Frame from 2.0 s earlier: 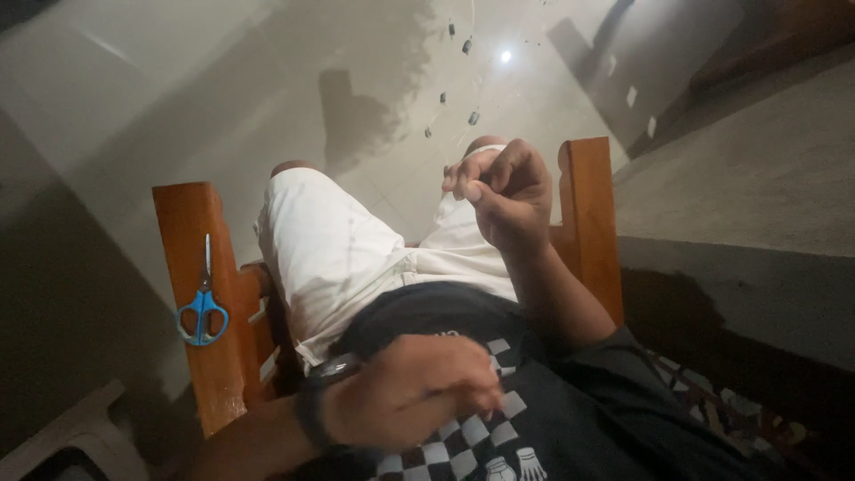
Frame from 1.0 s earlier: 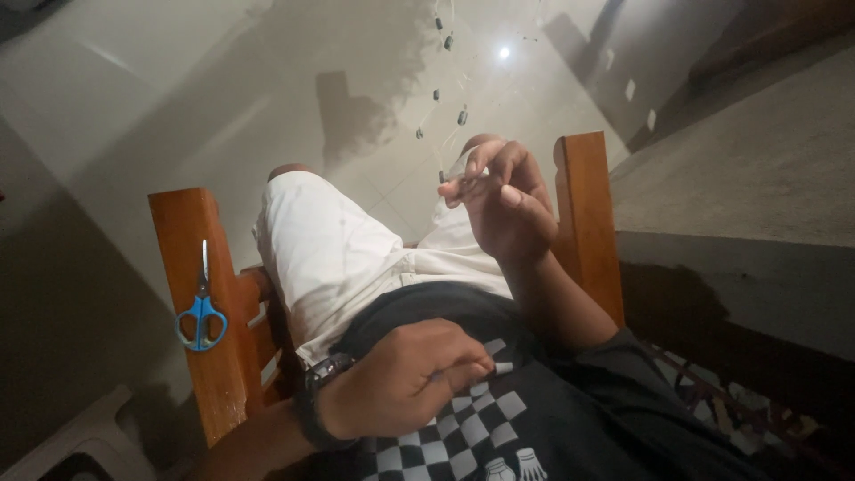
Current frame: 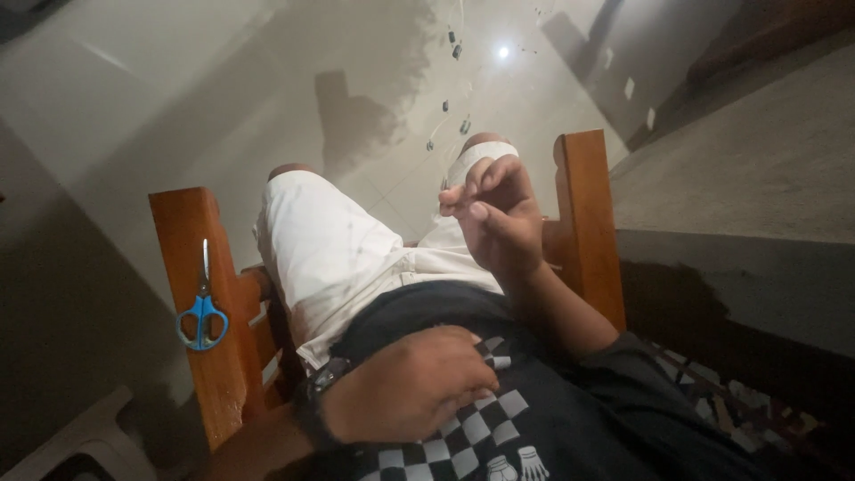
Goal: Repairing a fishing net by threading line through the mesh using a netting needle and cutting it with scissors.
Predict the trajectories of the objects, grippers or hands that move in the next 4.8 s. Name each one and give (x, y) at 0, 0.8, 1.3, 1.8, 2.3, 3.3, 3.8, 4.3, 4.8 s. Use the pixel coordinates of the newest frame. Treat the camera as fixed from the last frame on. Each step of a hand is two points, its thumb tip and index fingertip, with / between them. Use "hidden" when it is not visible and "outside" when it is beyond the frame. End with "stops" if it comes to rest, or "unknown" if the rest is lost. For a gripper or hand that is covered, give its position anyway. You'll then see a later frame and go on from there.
blue netting needle: (368, 302) (257, 187) (428, 164) (447, 174) (499, 189) (504, 311) (505, 295) (504, 284) (504, 269)
fishing net line with small weights: (461, 135) (482, 140) (490, 143) (491, 146) (491, 141) (489, 134) (479, 131) stops
left hand: (479, 385)/(491, 394) (289, 200)/(278, 182) (420, 165)/(426, 158) (463, 188)/(459, 173) (509, 193)/(516, 188) (498, 283)/(481, 279) (486, 250)/(479, 245) (483, 232)/(475, 229) (488, 238)/(474, 240)
right hand: (472, 208)/(487, 192) (480, 210)/(503, 205) (485, 212)/(512, 207) (490, 218)/(514, 211) (485, 217)/(509, 198) (495, 201)/(521, 199) (486, 204)/(522, 197) stops

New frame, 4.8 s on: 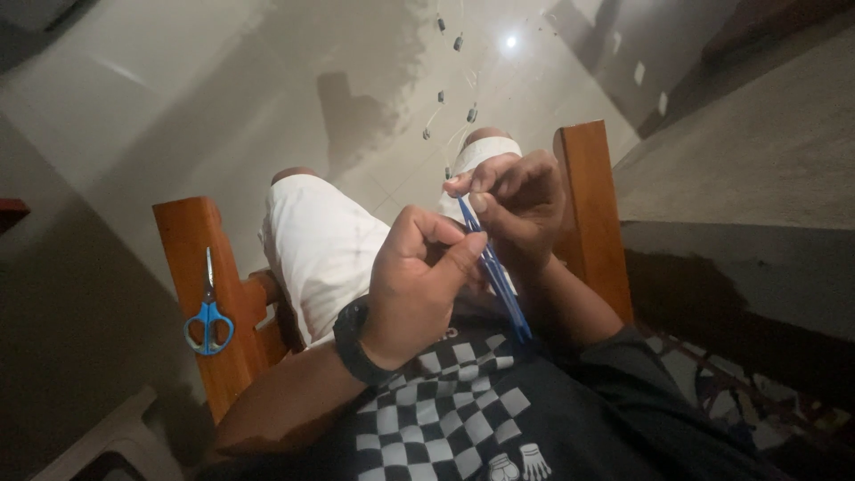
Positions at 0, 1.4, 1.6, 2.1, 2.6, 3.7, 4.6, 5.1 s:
blue netting needle: (494, 270) (319, 264) (195, 316) (187, 347) hidden (332, 363) (320, 377) (335, 380)
fishing net line with small weights: (466, 126) (464, 129) (461, 132) (452, 135) (458, 132) (447, 139) (473, 149) (474, 149)
left hand: (477, 239)/(463, 241) (302, 274)/(294, 253) (204, 336)/(190, 306) (225, 353)/(231, 333) (145, 474)/(139, 451) (347, 367)/(340, 377) (343, 381)/(347, 385) (361, 381)/(362, 382)
right hand: (474, 203)/(510, 194) (468, 196)/(494, 192) (462, 199)/(488, 194) (463, 204)/(487, 194) (471, 199)/(488, 192) (469, 201)/(462, 177) (514, 201)/(509, 208) (487, 213)/(507, 206)

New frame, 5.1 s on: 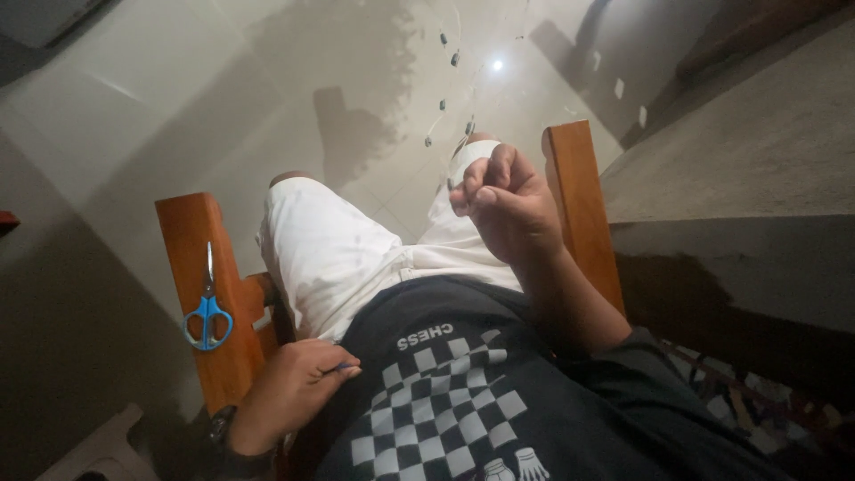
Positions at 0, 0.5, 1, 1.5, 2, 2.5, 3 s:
blue-handled scissors: (208, 302) (208, 302) (208, 302) (195, 305) (235, 276) (415, 166) (418, 162)
blue netting needle: (334, 370) (264, 350) hidden hidden hidden hidden hidden
fishing net line with small weights: (468, 134) (484, 106) (515, 89) (483, 75) (471, 76) (468, 80) (469, 85)
left hand: (360, 371)/(361, 373) (281, 366)/(298, 335) (367, 386)/(367, 341) (204, 334)/(183, 328) (243, 301)/(236, 278) (392, 179)/(397, 162) (405, 177)/(401, 160)
right hand: (481, 193)/(500, 186) (496, 158)/(518, 163) (518, 126)/(540, 130) (500, 119)/(515, 124) (480, 121)/(501, 124) (479, 125)/(497, 128) (472, 126)/(492, 130)

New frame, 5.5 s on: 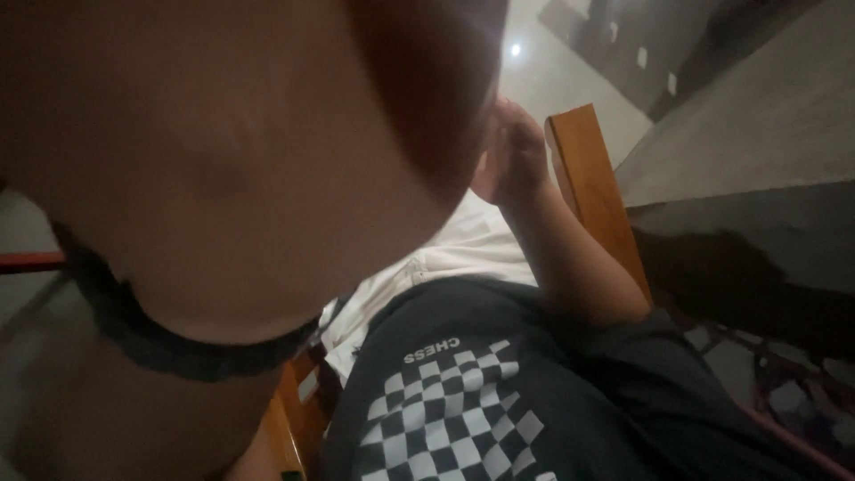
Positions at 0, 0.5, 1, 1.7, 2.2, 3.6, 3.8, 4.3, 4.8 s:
blue netting needle: hidden hidden hidden (421, 192) (428, 195) (420, 197) (420, 197) (407, 215) (417, 201)
fishing net line with small weights: hidden hidden (444, 77) (430, 89) (451, 88) (450, 94) (449, 96) (453, 97) (470, 96)
right hand: (498, 108)/(478, 122) (473, 114)/(460, 116) (478, 123)/(475, 122) (475, 151)/(466, 151) (489, 144)/(482, 147) (488, 155)/(483, 161) (496, 155)/(487, 160) (505, 152)/(501, 151) (512, 165)/(503, 159)

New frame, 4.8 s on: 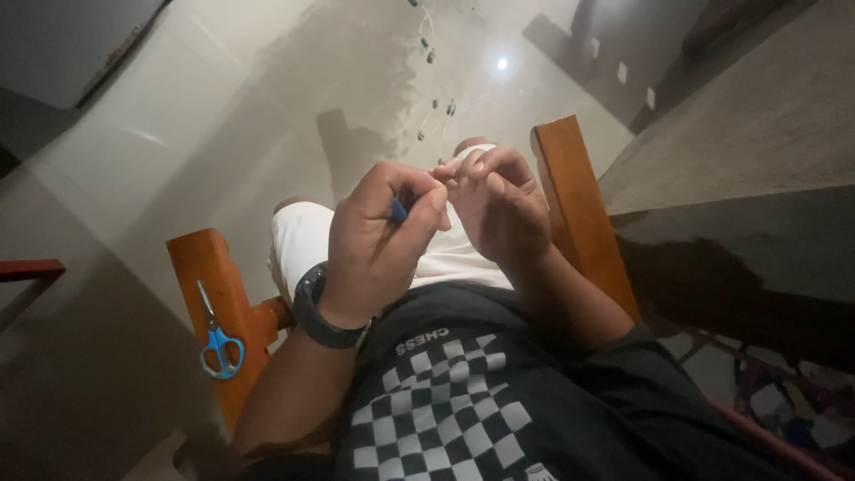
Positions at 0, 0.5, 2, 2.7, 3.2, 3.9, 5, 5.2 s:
blue netting needle: (399, 212) (415, 199) (401, 205) (420, 248) (346, 228) (408, 252) (477, 309) (461, 292)
fishing net line with small weights: (450, 112) (445, 109) (432, 116) (433, 126) (444, 132) (457, 128) (439, 133) (444, 128)
left hand: (440, 191)/(441, 195) (446, 181)/(444, 181) (432, 200)/(430, 198) (441, 233)/(442, 229) (373, 211)/(371, 208) (434, 242)/(436, 234) (465, 293)/(467, 289) (457, 286)/(468, 272)
right hand: (492, 178)/(484, 172) (481, 174)/(471, 160) (452, 196)/(448, 191) (449, 207)/(449, 202) (476, 202)/(474, 201) (489, 198)/(485, 197) (474, 212)/(469, 214) (465, 205)/(462, 201)

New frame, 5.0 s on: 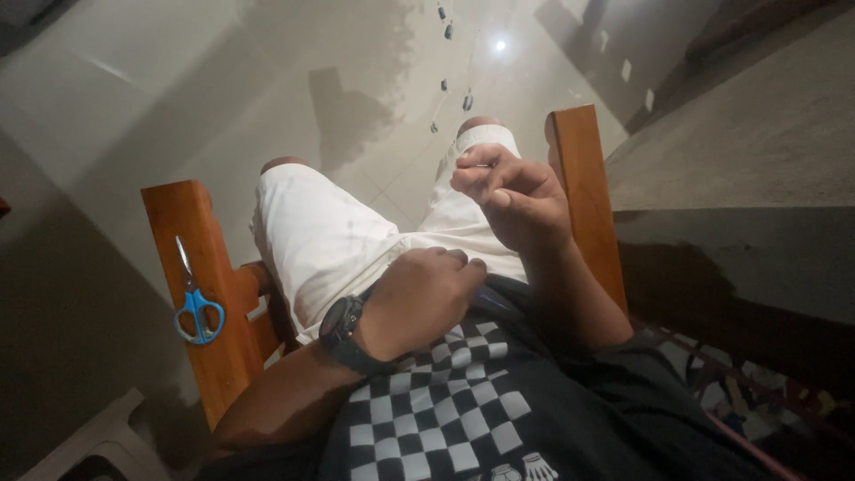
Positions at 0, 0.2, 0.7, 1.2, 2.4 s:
blue netting needle: (484, 297) (471, 278) (413, 183) (444, 175) (495, 179)
fishing net line with small weights: (468, 107) (472, 103) (474, 107) (476, 105) (455, 89)
left hand: (474, 279)/(475, 275) (469, 273)/(480, 259) (410, 189)/(422, 170) (432, 183)/(436, 171) (522, 193)/(520, 175)
right hand: (493, 196)/(488, 198) (484, 188)/(481, 183) (473, 195)/(476, 189) (481, 195)/(482, 190) (485, 195)/(475, 167)

